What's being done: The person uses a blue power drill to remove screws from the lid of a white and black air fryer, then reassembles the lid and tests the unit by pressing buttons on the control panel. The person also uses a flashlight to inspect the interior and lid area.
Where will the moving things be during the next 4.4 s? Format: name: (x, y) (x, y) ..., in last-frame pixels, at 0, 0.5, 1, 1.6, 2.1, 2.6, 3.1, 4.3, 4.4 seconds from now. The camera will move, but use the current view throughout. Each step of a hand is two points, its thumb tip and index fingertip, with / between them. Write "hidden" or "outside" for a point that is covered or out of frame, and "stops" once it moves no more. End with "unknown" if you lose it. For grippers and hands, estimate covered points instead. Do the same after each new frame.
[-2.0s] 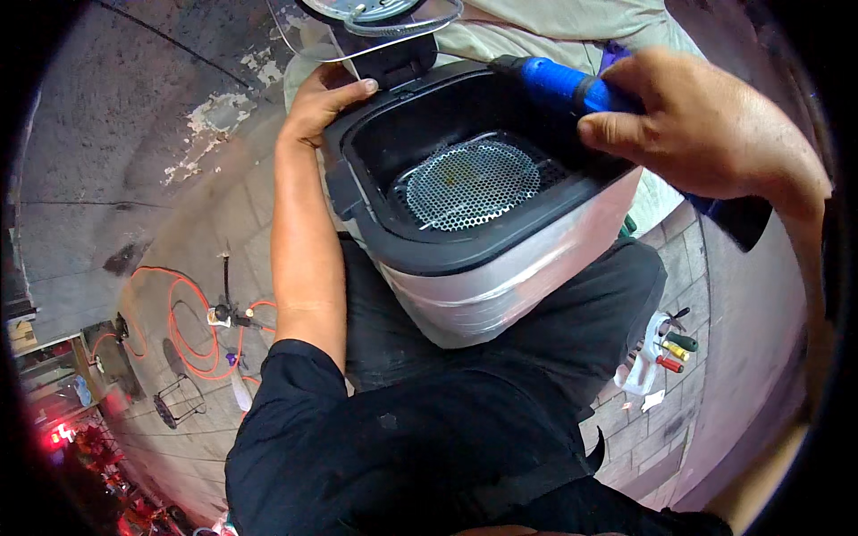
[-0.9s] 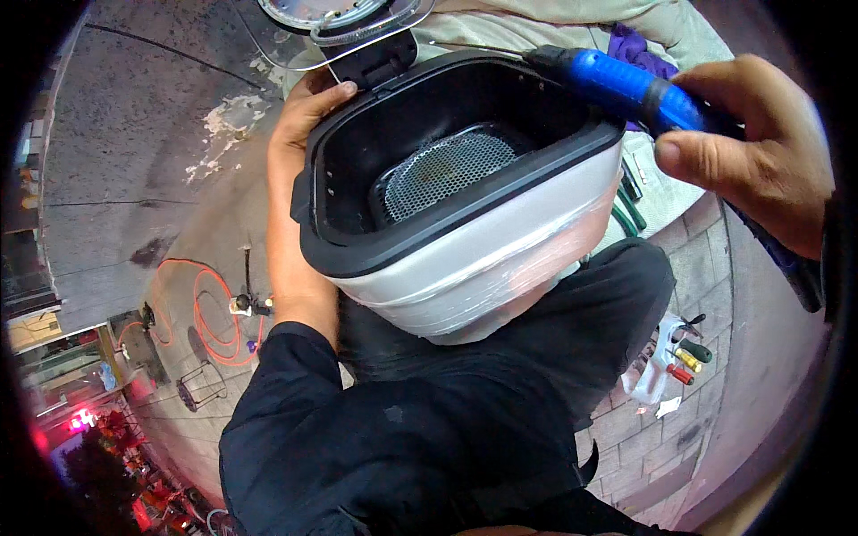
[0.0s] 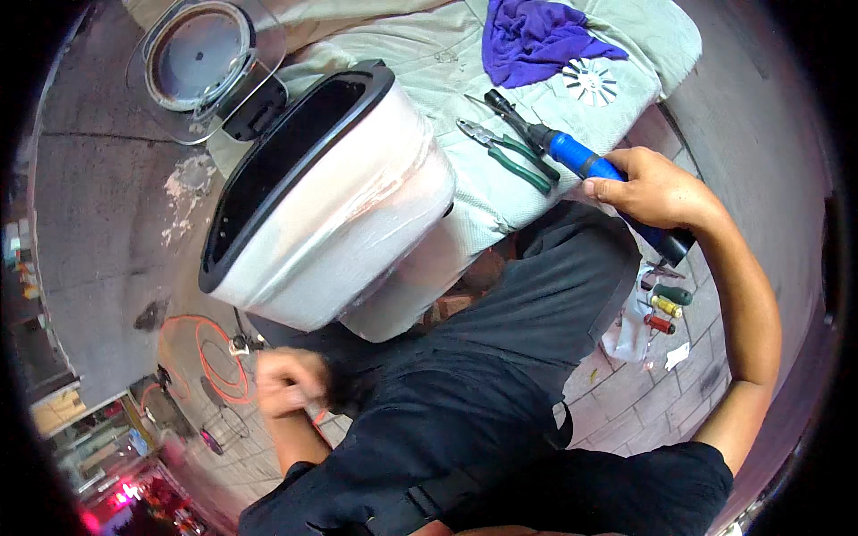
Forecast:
blue power drill: (593, 170) (623, 192) (636, 201) (691, 185) (384, 204) (248, 179) (256, 172) (245, 167) (245, 167)
white and black air fryer: (328, 201) (328, 201) (328, 201) (328, 201) (328, 201) (414, 162) (431, 161) (412, 172) (412, 172)
left hand: (297, 401)/(312, 394) (476, 108)/(485, 113) (473, 104)/(481, 110) (521, 222)/(521, 210) (184, 247)/(196, 225) (265, 133)/(257, 106) (278, 124)/(267, 98) (268, 130)/(261, 105) (268, 130)/(263, 105)
right hand: (589, 188)/(617, 196) (624, 212)/(634, 203) (646, 227)/(646, 201) (712, 240)/(704, 195) (339, 342)/(496, 201) (211, 236)/(316, 170) (212, 235)/(332, 168) (227, 208)/(299, 177) (226, 209)/(300, 176)

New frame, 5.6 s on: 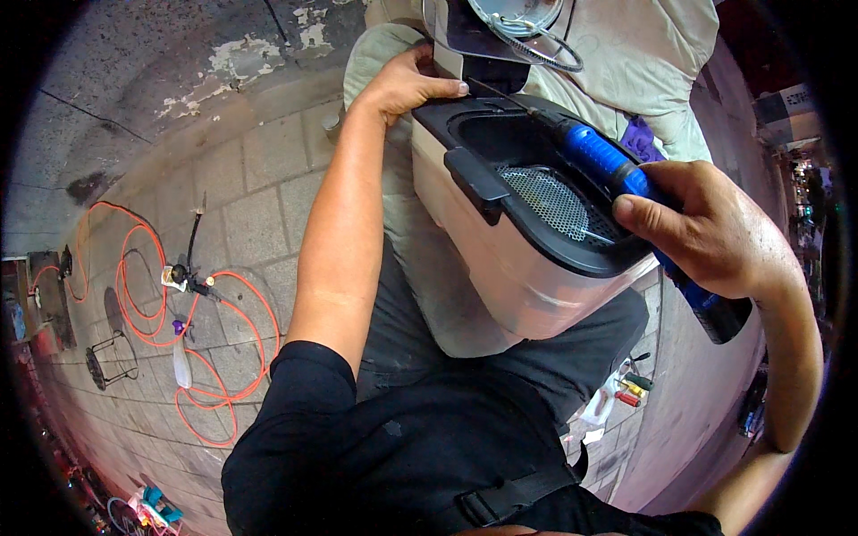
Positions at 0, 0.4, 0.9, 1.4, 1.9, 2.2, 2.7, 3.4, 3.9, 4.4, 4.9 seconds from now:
blue power drill: (622, 180) (620, 177) (612, 176) (617, 179) (621, 184) (640, 202) (670, 241) (690, 367) (680, 380) (679, 375) (660, 340)
white and black air fryer: (526, 214) (525, 215) (521, 216) (521, 213) (515, 214) (513, 211) (515, 211) (550, 212) stops
left hand: (466, 92)/(451, 59) (465, 91)/(448, 59) (468, 92)/(451, 60) (467, 91)/(447, 57) (464, 91)/(453, 60) (463, 92)/(450, 60) (459, 92)/(442, 60) (486, 130)/(478, 74) (538, 142)/(542, 102) (703, 105)/(683, 114) (594, 179)/(587, 174)
right hand: (620, 204)/(654, 229) (615, 203)/(649, 225) (599, 198)/(637, 215) (615, 202)/(648, 229) (602, 210)/(644, 229) (636, 235)/(663, 251) (678, 286)/(677, 270) (700, 428)/(698, 357) (698, 430)/(678, 370) (701, 416)/(673, 372) (674, 364)/(647, 335)

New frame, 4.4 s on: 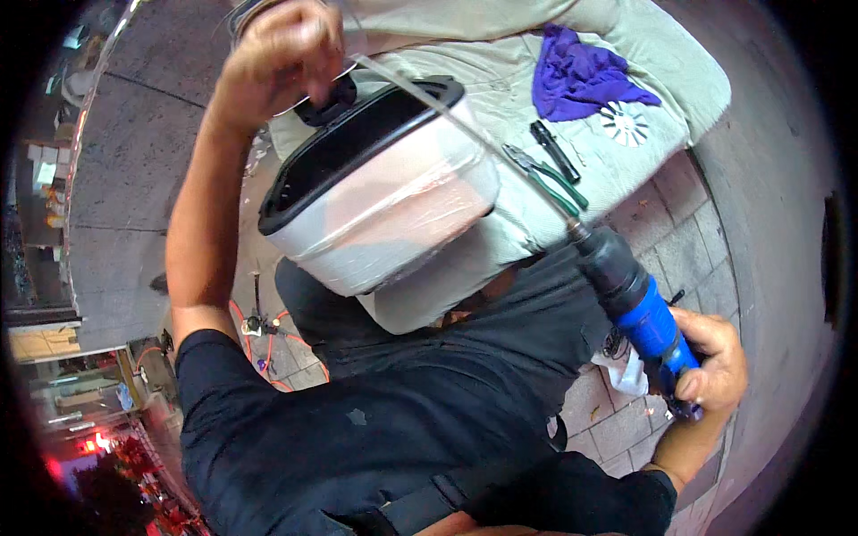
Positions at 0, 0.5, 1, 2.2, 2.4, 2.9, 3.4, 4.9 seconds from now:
blue power drill: (648, 322) (649, 271) (645, 260) (625, 239) (622, 238) (622, 235) (641, 235) (564, 201)
white and black air fryer: (379, 185) (379, 185) (379, 185) (405, 204) (403, 205) (408, 202) (431, 171) (381, 207)
left hand: (299, 32)/(321, 46) (504, 116)/(501, 115) (511, 87)/(511, 87) (305, 114)/(314, 101) (299, 114)/(309, 99) (302, 116)/(307, 101) (332, 102)/(327, 88) (335, 136)/(287, 80)
right hand: (686, 395)/(654, 317) (678, 302)/(633, 268) (675, 284)/(629, 255) (652, 253)/(611, 228) (650, 253)/(610, 229) (647, 254)/(610, 229) (675, 235)/(629, 235) (592, 332)/(575, 247)

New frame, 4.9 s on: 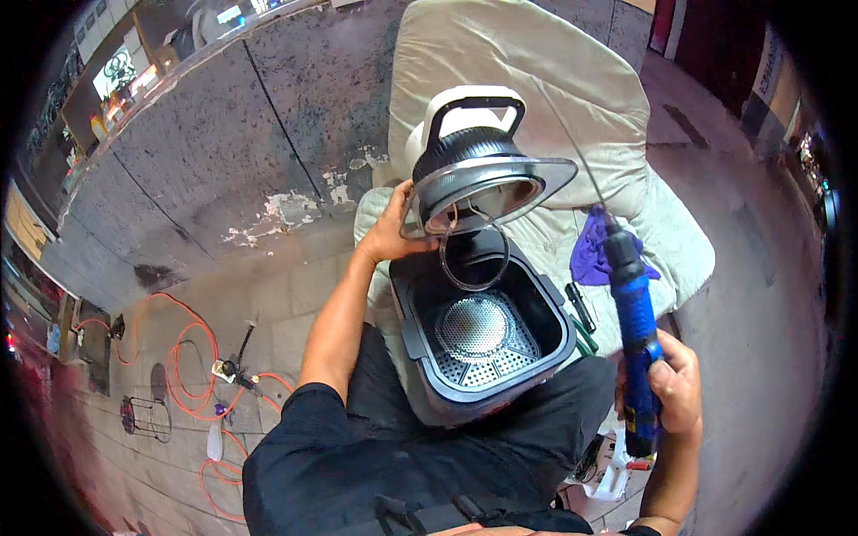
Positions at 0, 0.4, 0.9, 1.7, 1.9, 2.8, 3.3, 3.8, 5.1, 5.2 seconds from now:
blue power drill: (635, 322) (604, 236) (577, 166) (629, 309) (619, 337) (605, 331) (608, 337) (608, 341) (649, 321) (644, 325)
white and black air fryer: (480, 315) (479, 317) (492, 304) (492, 313) (493, 314) (493, 315) (494, 317) (492, 319) (509, 314) (506, 323)
left hand: (435, 245)/(414, 178) (432, 245)/(413, 174) (402, 146)/(409, 117) (466, 118)/(456, 100) (473, 117)/(463, 98) (468, 116)/(460, 96) (474, 118)/(465, 98) (470, 118)/(462, 100) (475, 81)/(464, 68) (476, 76)/(460, 64)
right hand: (655, 368)/(626, 350) (618, 258)/(586, 251) (588, 158)/(563, 154) (670, 342)/(616, 326) (655, 368)/(605, 347) (631, 363)/(592, 336) (642, 367)/(595, 349) (635, 371)/(597, 353) (674, 339)/(629, 335) (669, 339)/(627, 337)

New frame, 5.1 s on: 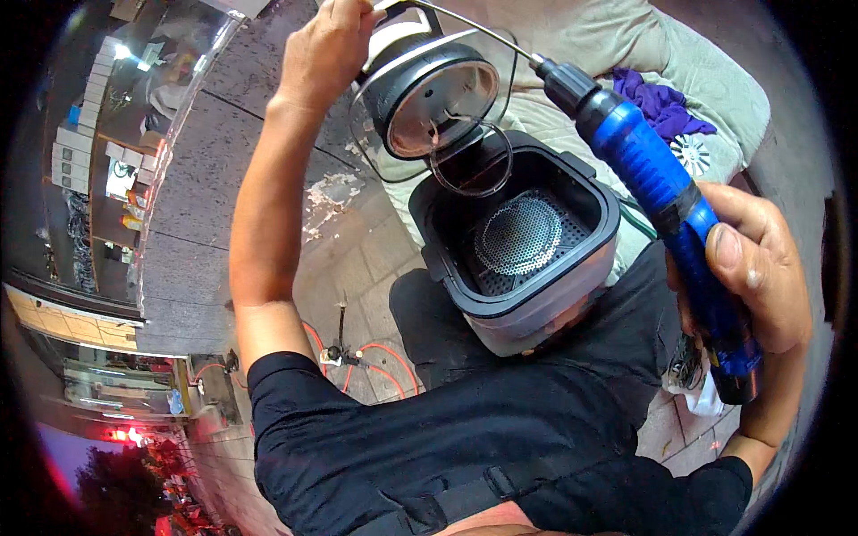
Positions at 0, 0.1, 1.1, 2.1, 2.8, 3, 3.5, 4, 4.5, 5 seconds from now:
blue power drill: (670, 208) (665, 214) (638, 181) (635, 183) (640, 179) (636, 175) (633, 180) (665, 179) (682, 190) (682, 182)
left hand: (382, 19)/(365, 15) (380, 15)/(361, 14) (365, 4)/(357, 14) (362, 8)/(355, 18) (358, 13)/(355, 23) (357, 14)/(352, 23) (367, 9)/(352, 13) (409, 21)/(427, 9) (409, 22)/(424, 14) (387, 24)/(404, 14)
right hand: (702, 234)/(659, 230) (696, 234)/(657, 232) (664, 192)/(642, 219) (660, 196)/(637, 219) (656, 197)/(640, 209) (656, 194)/(641, 216) (650, 190)/(643, 216) (697, 193)/(658, 203) (718, 200)/(669, 204) (716, 185)/(675, 203)

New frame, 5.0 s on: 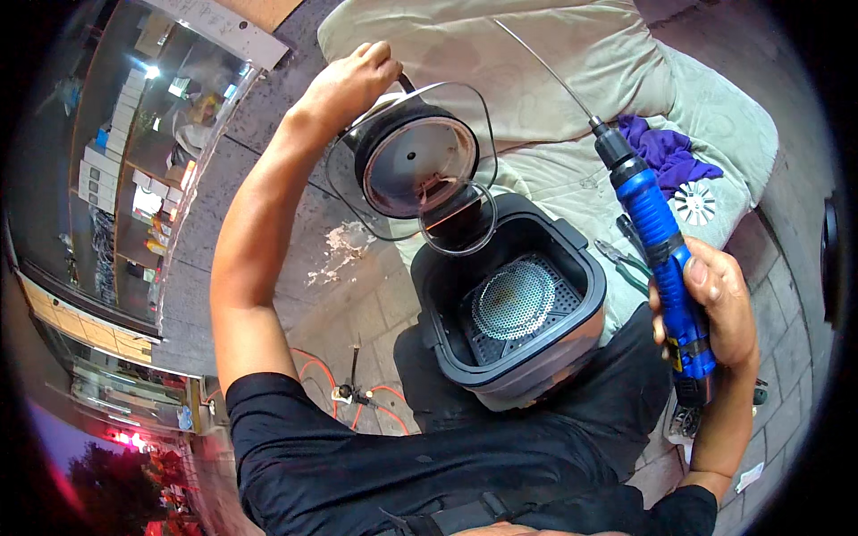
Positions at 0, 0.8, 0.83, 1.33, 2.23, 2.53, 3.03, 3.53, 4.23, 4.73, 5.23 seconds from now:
blue power drill: (662, 248) (643, 248) (643, 248) (695, 252) (592, 227) (589, 216) (544, 216) (542, 288) (551, 286) (548, 280) (534, 289)
left hand: (379, 82)/(396, 70) (372, 62)/(373, 54) (371, 61)/(372, 52) (349, 58)/(351, 56) (360, 77)/(362, 72) (369, 77)/(367, 73) (333, 83)/(346, 78) (340, 80)/(353, 73) stops
right hand: (696, 255)/(657, 267) (676, 260)/(638, 263) (676, 260)/(639, 264) (725, 259)/(688, 254) (586, 237)/(575, 232) (585, 211)/(571, 214) (569, 211)/(529, 210) (556, 316)/(557, 271) (567, 305)/(561, 264) (562, 301)/(560, 261) (521, 327)/(553, 261)

